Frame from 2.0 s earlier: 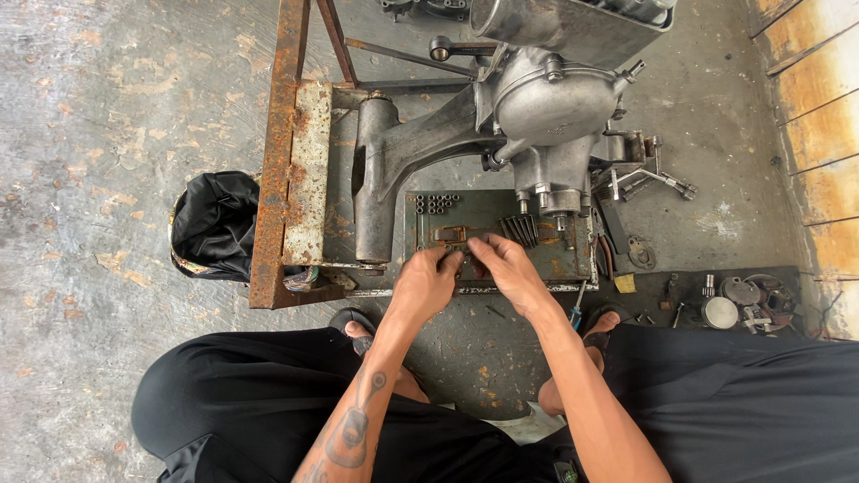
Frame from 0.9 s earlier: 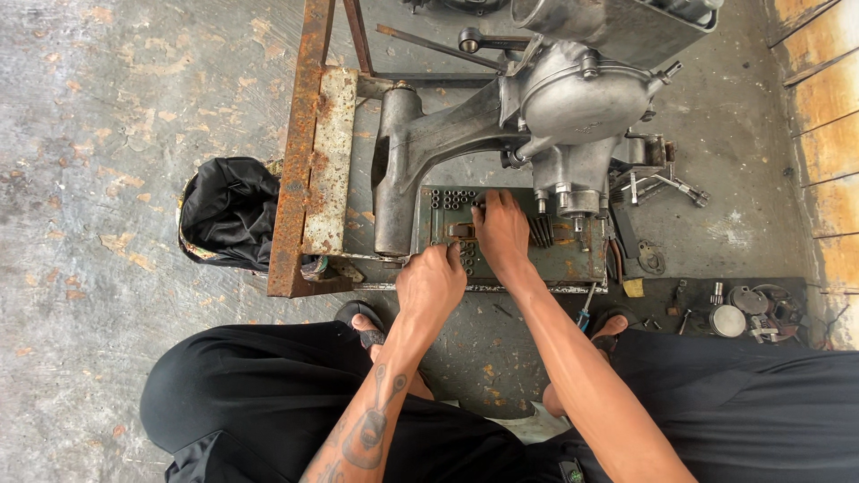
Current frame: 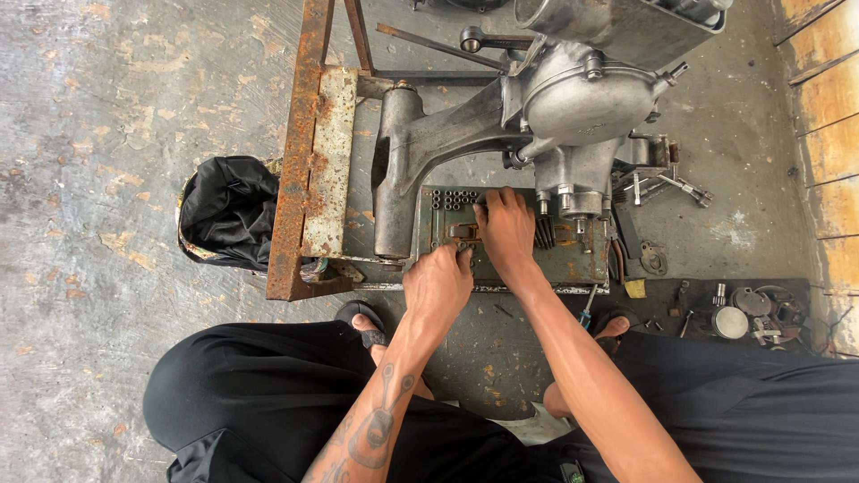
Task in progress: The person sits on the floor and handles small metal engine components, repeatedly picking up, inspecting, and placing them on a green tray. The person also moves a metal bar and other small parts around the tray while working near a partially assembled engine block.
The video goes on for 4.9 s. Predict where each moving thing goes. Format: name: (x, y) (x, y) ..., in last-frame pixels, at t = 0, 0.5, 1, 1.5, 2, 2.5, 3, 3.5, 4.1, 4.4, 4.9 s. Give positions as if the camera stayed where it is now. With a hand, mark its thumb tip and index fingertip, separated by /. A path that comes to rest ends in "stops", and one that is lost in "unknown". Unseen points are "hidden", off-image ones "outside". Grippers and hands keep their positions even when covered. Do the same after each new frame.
dark steel bolt: hidden hidden (495, 267) (482, 248) (491, 250) (489, 252) (491, 256) (489, 255) (486, 258) hidden hidden
left hand: (469, 254)/(456, 264) (478, 277)/(474, 272) (494, 260)/(494, 255) (478, 245)/(483, 239) (480, 248)/(483, 238) (481, 245)/(482, 236) (487, 251)/(489, 240) (480, 247)/(483, 236) (480, 251)/(482, 243) (459, 254)/(450, 219) (460, 253)/(454, 217)
right hand: (477, 207)/(487, 204) (491, 280)/(485, 293) (507, 271)/(501, 285) (505, 267)/(495, 258) (540, 262)/(545, 237) (545, 261)/(545, 241) (551, 262)/(553, 247) (530, 261)/(522, 249) (522, 265)/(515, 246) (494, 275)/(501, 234) (488, 273)/(504, 238)

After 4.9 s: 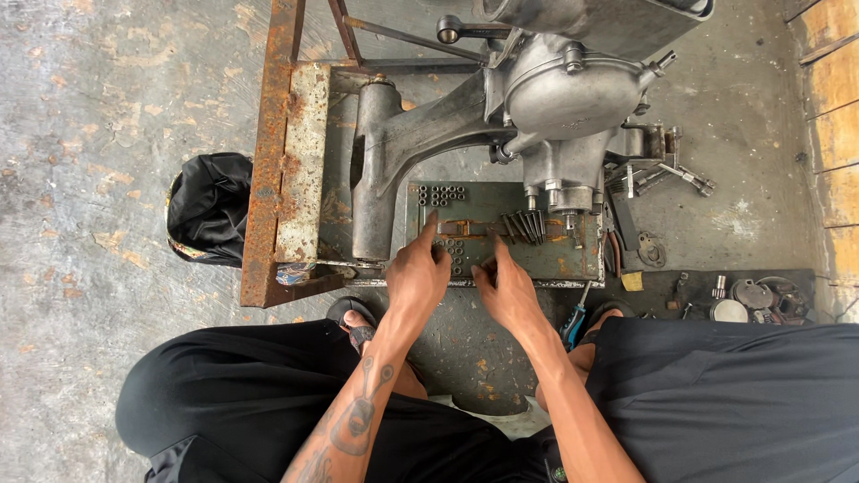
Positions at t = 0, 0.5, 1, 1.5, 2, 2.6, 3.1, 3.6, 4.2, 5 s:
dark steel bolt: hidden hidden (489, 243) (492, 248) (485, 251) (483, 250) (474, 250) (478, 249) (488, 251) (472, 229)
left hand: (441, 251)/(435, 214) (451, 252)/(447, 218) (479, 240)/(481, 236) (493, 247)/(497, 237) (485, 247)/(490, 239) (480, 239)/(481, 235) (464, 233)/(468, 236) (471, 231)/(471, 235) (488, 238)/(486, 236) (457, 220)/(460, 219)
right hand: (471, 270)/(488, 235) (476, 271)/(490, 235) (497, 257)/(489, 270) (503, 251)/(492, 264) (498, 252)/(482, 268) (487, 257)/(480, 257) (479, 259)/(475, 265) (483, 255)/(479, 259) (502, 243)/(494, 261) (482, 250)/(492, 258)

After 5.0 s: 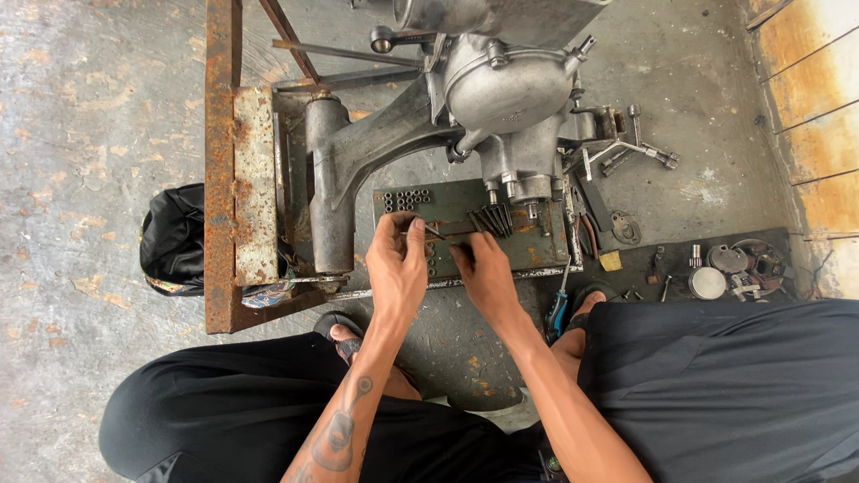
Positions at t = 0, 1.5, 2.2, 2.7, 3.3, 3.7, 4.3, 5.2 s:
dark steel bolt: (432, 231) (350, 190) stops
small steel hex nut: (454, 246) (391, 219) (410, 203) (418, 197) (415, 196) (405, 202) hidden hidden
left hand: (415, 224)/(419, 222) (352, 189)/(348, 183) stops
right hand: (452, 250)/(464, 256) (413, 223)/(418, 214) (429, 203)/(444, 201) (443, 193)/(438, 187) (438, 193)/(436, 184) (432, 208)/(435, 204) (402, 223)/(405, 215) (401, 228)/(409, 221)

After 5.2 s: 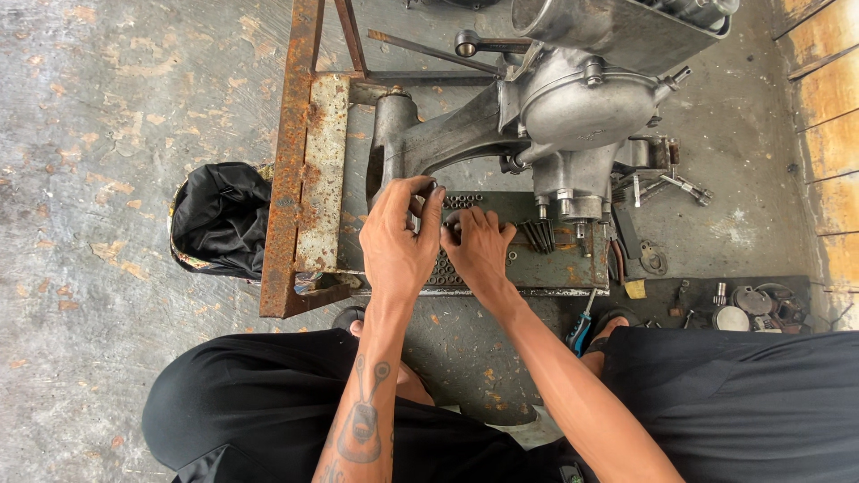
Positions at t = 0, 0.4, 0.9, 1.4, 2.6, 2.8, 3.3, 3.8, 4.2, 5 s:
dark steel bolt: (434, 186) (436, 187) (435, 186) (436, 188) (436, 188) (437, 188) (436, 188) (439, 189) (439, 188) (501, 253)
left hand: (440, 188)/(433, 182) (442, 189)/(434, 185) (441, 188)/(433, 184) (441, 189)/(433, 183) (443, 190)/(434, 185) (442, 190)/(435, 185) (443, 188)/(435, 184) (442, 191)/(437, 187) (445, 189)/(438, 187) (508, 252)/(497, 249)
right hand: (444, 230)/(453, 225) (483, 208)/(490, 207) (480, 208)/(490, 195) (443, 229)/(444, 228) (488, 206)/(495, 197) (488, 206)/(494, 193) (441, 242)/(449, 221) (445, 248)/(458, 216) (455, 244)/(471, 221) (514, 284)/(511, 282)

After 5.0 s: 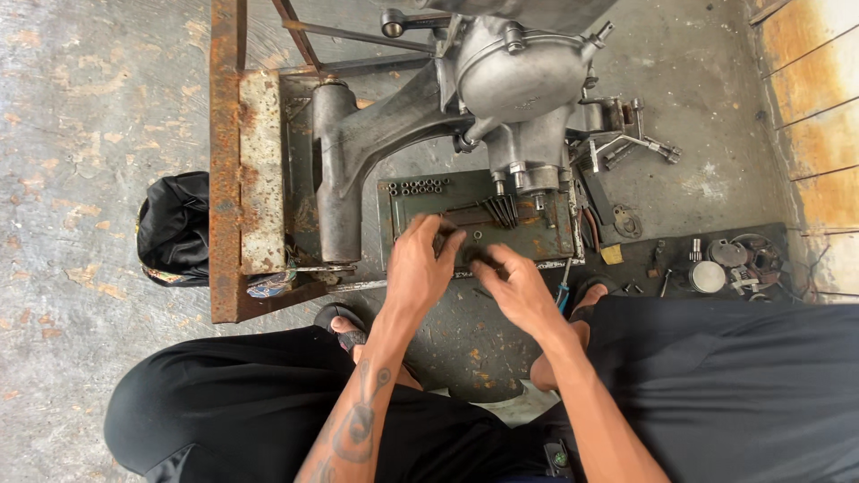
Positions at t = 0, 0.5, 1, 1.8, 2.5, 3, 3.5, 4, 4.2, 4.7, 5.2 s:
dark steel bolt: (456, 236) (492, 262) (527, 227) (519, 214) stops
left hand: (462, 235)/(452, 233) (489, 240)/(488, 245) (484, 240)/(484, 238) (462, 237)/(463, 223) (461, 221)/(454, 213) (479, 229)/(468, 224) (484, 229)/(481, 224) (433, 245)/(435, 245) (423, 304)/(425, 284) (429, 339)/(388, 285) (445, 330)/(405, 278)
right hand: (471, 266)/(470, 265) (499, 267)/(497, 274) (526, 231)/(537, 235) (527, 242)/(518, 226) (533, 240)/(523, 228) (528, 243)/(520, 235) (525, 246)/(518, 238) (504, 250)/(498, 244) (476, 263)/(468, 257) (465, 267)/(462, 267) (461, 266)/(464, 268)

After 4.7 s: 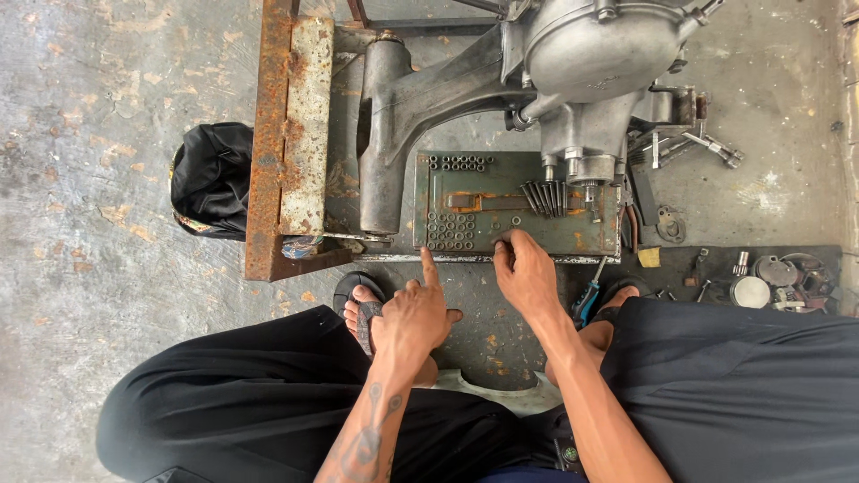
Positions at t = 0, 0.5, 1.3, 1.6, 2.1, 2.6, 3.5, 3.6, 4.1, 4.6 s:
flat metal washer: (517, 220) (517, 220) (517, 220) (517, 220) (517, 220) (517, 220) (517, 220) (517, 220) (498, 223) (479, 226)
left hand: (458, 317)/(421, 256) (476, 309)/(439, 252) (483, 303)/(464, 265) (491, 310)/(468, 263) (493, 312)/(465, 262) (493, 311)/(464, 262) (478, 302)/(452, 262) (467, 288)/(441, 249) (471, 284)/(443, 244) (473, 283)/(442, 245)
right hand: (501, 247)/(498, 247) (497, 246)/(500, 249) (498, 253)/(491, 239) (490, 263)/(480, 254) (491, 254)/(482, 244) (495, 241)/(477, 226) (499, 244)/(485, 230) (495, 241)/(478, 229) (498, 241)/(474, 225) (501, 245)/(482, 233)

